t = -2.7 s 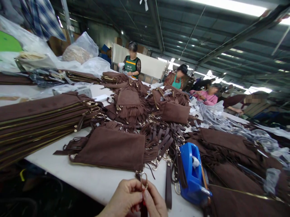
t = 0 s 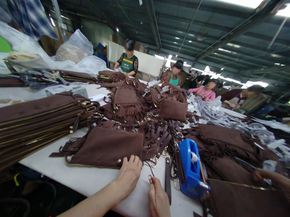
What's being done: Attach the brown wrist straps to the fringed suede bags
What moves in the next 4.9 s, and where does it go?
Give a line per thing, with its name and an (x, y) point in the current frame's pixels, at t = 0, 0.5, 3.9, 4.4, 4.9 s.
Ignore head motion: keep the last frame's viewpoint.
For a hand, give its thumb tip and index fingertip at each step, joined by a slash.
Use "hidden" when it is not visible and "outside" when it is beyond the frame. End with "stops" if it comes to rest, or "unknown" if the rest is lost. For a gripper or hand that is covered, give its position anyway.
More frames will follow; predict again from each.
brown fringed suede bag: (126, 99) (126, 99) (128, 96) (126, 110) (124, 129)
left hand: (132, 173)/(138, 166) (136, 164)/(140, 164) (121, 97)/(120, 99) unknown

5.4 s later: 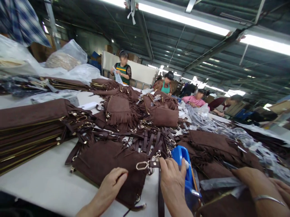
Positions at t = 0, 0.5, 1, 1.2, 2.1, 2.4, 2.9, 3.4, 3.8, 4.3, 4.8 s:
brown wrist strap with clasp: (152, 164) (135, 187) (130, 204) (132, 205) (127, 213) (142, 211) (151, 206) (149, 205) (148, 206) (143, 194) (138, 191)
left hand: (127, 175)/(129, 179) (124, 185)/(127, 184) (123, 201)/(130, 190) (125, 191)/(127, 200) (130, 200)/(130, 205) (126, 204)/(132, 195) (138, 211)/(137, 207) (123, 216)/(130, 213) (122, 211)/(133, 198) (130, 194)/(127, 194) (132, 191)/(130, 193)
right hand: (166, 167)/(159, 159) (148, 193)/(141, 180) (127, 207)/(124, 201) (129, 208)/(127, 206) (130, 214)/(126, 207) (144, 215)/(140, 208) (152, 210)/(149, 205) (152, 210)/(147, 206) (151, 210)/(147, 206) (145, 198)/(141, 196) (141, 193)/(136, 197)

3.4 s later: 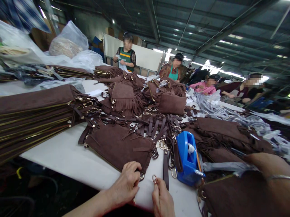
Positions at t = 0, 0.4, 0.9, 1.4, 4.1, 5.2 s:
brown fringed suede bag: (120, 147) (120, 147) (118, 146) (118, 145) (38, 98) (38, 98)
brown wrist strap with clasp: (155, 180) (154, 180) (149, 171) (144, 169) hidden hidden
left hand: (131, 186)/(137, 184) (130, 182)/(140, 173) (136, 170)/(134, 170) (138, 168)/(137, 169) (115, 94)/(113, 97) (118, 92)/(117, 94)
right hand: (157, 184)/(153, 181) (156, 184)/(152, 181) (150, 174)/(147, 172) (147, 170)/(143, 173) unknown

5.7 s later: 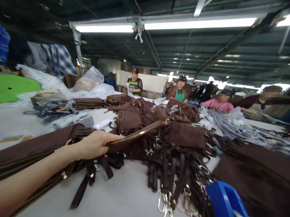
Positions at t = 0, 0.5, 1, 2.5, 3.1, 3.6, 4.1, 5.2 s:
brown fringed suede bag: (134, 136) (110, 210) outside outside outside outside outside outside
left hand: (103, 152)/(125, 144) outside outside outside outside outside outside outside

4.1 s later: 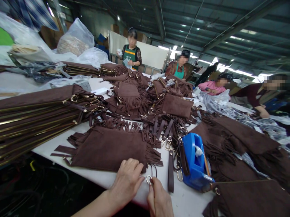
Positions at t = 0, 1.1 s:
brown wrist strap with clasp: (150, 181) (146, 160)
left hand: (141, 174)/(142, 172) (140, 163)/(142, 164)
right hand: (152, 186)/(149, 179) (147, 162)/(145, 163)

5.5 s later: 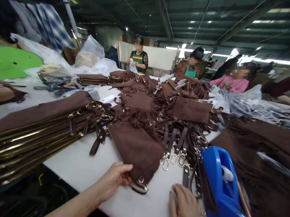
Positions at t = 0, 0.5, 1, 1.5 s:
brown fringed suede bag: (136, 151) (135, 155) (141, 172) (117, 169)
left hand: (134, 167)/(132, 167) (134, 171)/(131, 170) (122, 152)/(121, 150) (98, 174)/(96, 172)

